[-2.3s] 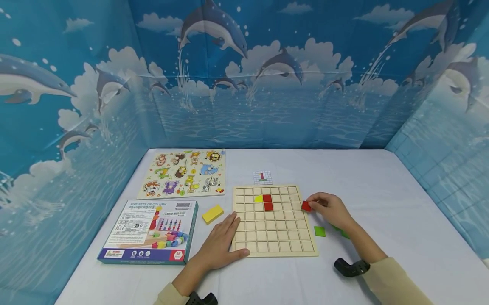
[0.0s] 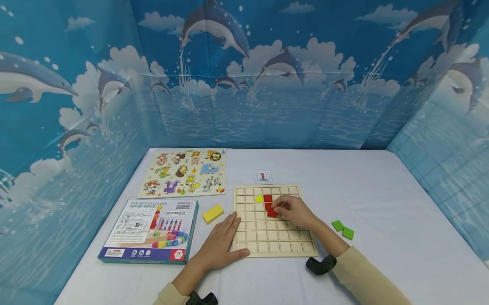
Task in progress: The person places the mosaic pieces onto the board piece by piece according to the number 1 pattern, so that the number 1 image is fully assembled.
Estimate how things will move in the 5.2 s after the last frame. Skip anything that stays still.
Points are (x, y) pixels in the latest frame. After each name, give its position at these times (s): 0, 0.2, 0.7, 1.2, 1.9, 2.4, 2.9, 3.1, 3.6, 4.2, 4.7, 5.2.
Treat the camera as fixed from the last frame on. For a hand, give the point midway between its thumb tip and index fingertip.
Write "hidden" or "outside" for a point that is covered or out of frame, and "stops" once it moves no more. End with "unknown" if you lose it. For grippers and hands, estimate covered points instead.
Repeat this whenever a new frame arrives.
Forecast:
right hand: (280, 209) (279, 210) (278, 212) (278, 212) (278, 213) (284, 211) (299, 211) (304, 212) (319, 213) (337, 214) (347, 218) (350, 229)

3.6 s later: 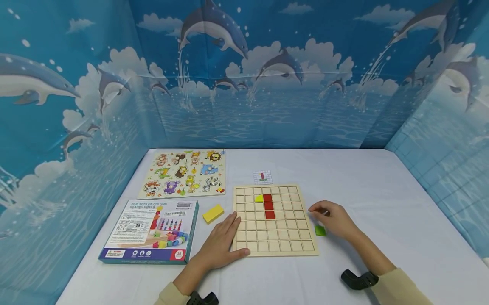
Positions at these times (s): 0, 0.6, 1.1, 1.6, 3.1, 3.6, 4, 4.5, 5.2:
green square tile: (347, 232) (347, 232) (347, 232) (347, 230) (334, 223) (323, 219) (312, 218) (299, 217) (282, 217)
right hand: (318, 212) (336, 214) (347, 217) (350, 228) (339, 217) (327, 214) (317, 213) (304, 214) (288, 214)

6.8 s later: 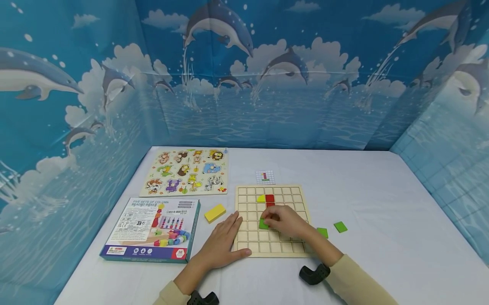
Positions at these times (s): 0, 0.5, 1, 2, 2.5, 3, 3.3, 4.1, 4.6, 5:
right hand: (270, 221) (269, 222) (270, 222) (299, 220) (315, 217) (329, 213) (335, 213) (347, 223) (345, 226) (344, 225)

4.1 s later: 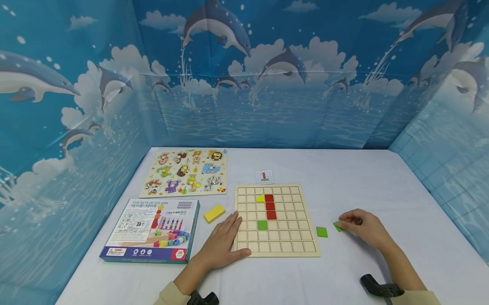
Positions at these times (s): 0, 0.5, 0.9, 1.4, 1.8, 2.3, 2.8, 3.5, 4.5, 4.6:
green square tile: (338, 226) (338, 225) (338, 223) (335, 225) (330, 223) (319, 221) (310, 218) (291, 217) (273, 223) (273, 223)
right hand: (346, 221) (345, 225) (343, 224) (341, 220) (335, 218) (324, 216) (315, 213) (297, 214) (276, 221) (276, 222)

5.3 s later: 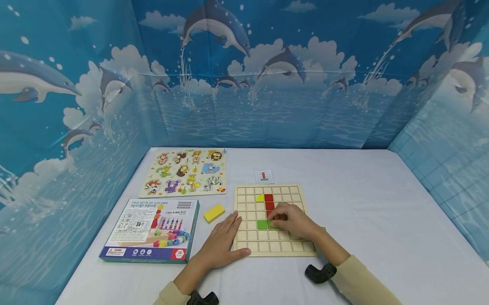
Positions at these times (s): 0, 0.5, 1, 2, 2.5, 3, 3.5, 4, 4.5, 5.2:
right hand: (276, 223) (276, 223) (279, 223) (310, 222) (320, 221) (325, 223) (325, 227) (326, 230) (326, 228) (320, 220)

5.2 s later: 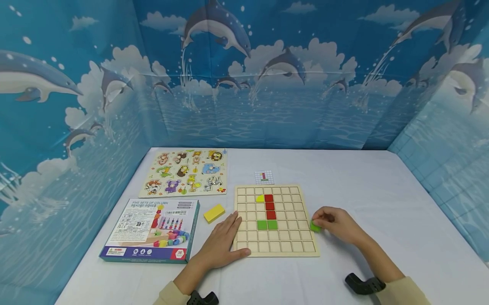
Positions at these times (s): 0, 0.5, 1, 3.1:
green square tile: (316, 226) (308, 223) (301, 222) (283, 224)
right hand: (320, 221) (313, 218) (305, 217) (287, 222)

